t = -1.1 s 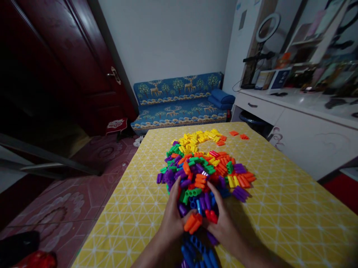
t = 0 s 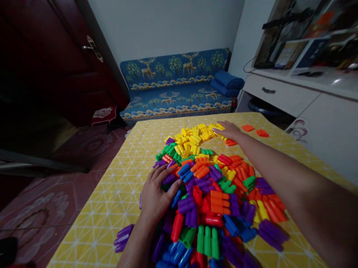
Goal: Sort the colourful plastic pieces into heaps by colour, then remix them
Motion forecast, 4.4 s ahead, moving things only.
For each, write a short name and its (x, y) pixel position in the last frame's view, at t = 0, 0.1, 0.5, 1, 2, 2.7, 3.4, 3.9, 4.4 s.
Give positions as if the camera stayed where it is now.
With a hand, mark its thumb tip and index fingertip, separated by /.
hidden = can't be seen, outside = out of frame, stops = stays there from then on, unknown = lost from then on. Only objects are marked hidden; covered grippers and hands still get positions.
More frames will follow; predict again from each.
pile of colourful plastic pieces: (207, 194) (206, 192) (203, 200) (206, 203) (206, 209) (211, 204) (203, 204) (197, 208) (208, 229)
orange plastic piece: (248, 128) (248, 128) (248, 128) (248, 128) (248, 128) (239, 128) hidden hidden hidden
left hand: (178, 180)/(175, 167) (178, 180)/(175, 168) (172, 179)/(166, 161) (144, 185)/(155, 165) (159, 179)/(163, 164) (162, 178)/(165, 165) (161, 178)/(164, 165) (159, 179)/(151, 161) (149, 184)/(150, 163)

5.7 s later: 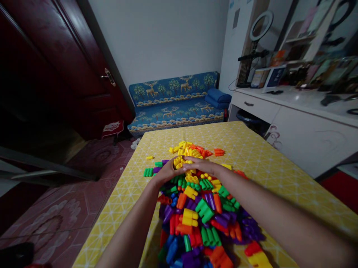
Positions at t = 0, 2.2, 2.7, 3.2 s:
pile of colourful plastic pieces: (199, 205) (192, 205) (197, 214) (196, 211)
left hand: (189, 171)/(186, 157) (187, 183)/(193, 174) (153, 221)/(155, 197) outside/(178, 252)

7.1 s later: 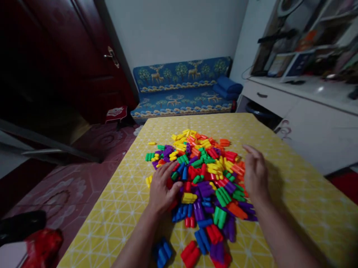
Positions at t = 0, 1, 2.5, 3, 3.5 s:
pile of colourful plastic pieces: (201, 185) (193, 192) (192, 183) (190, 179) (188, 183)
green plastic piece: hidden hidden (225, 181) (292, 216) (292, 216)
left hand: (181, 180)/(177, 163) (185, 171)/(184, 156) (178, 178)/(172, 161) (166, 171)/(166, 168) unknown
right hand: (243, 156)/(242, 149) (188, 172)/(187, 151) (216, 177)/(228, 161) (214, 177)/(228, 161) (217, 174)/(234, 162)

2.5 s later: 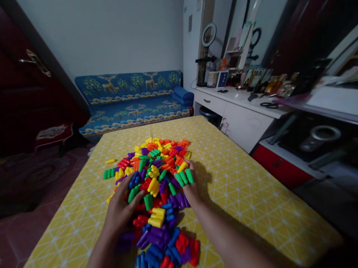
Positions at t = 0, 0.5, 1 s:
green plastic piece: (184, 177) (227, 187) (227, 187)
left hand: (141, 190)/(133, 174) (125, 188)/(127, 184) unknown

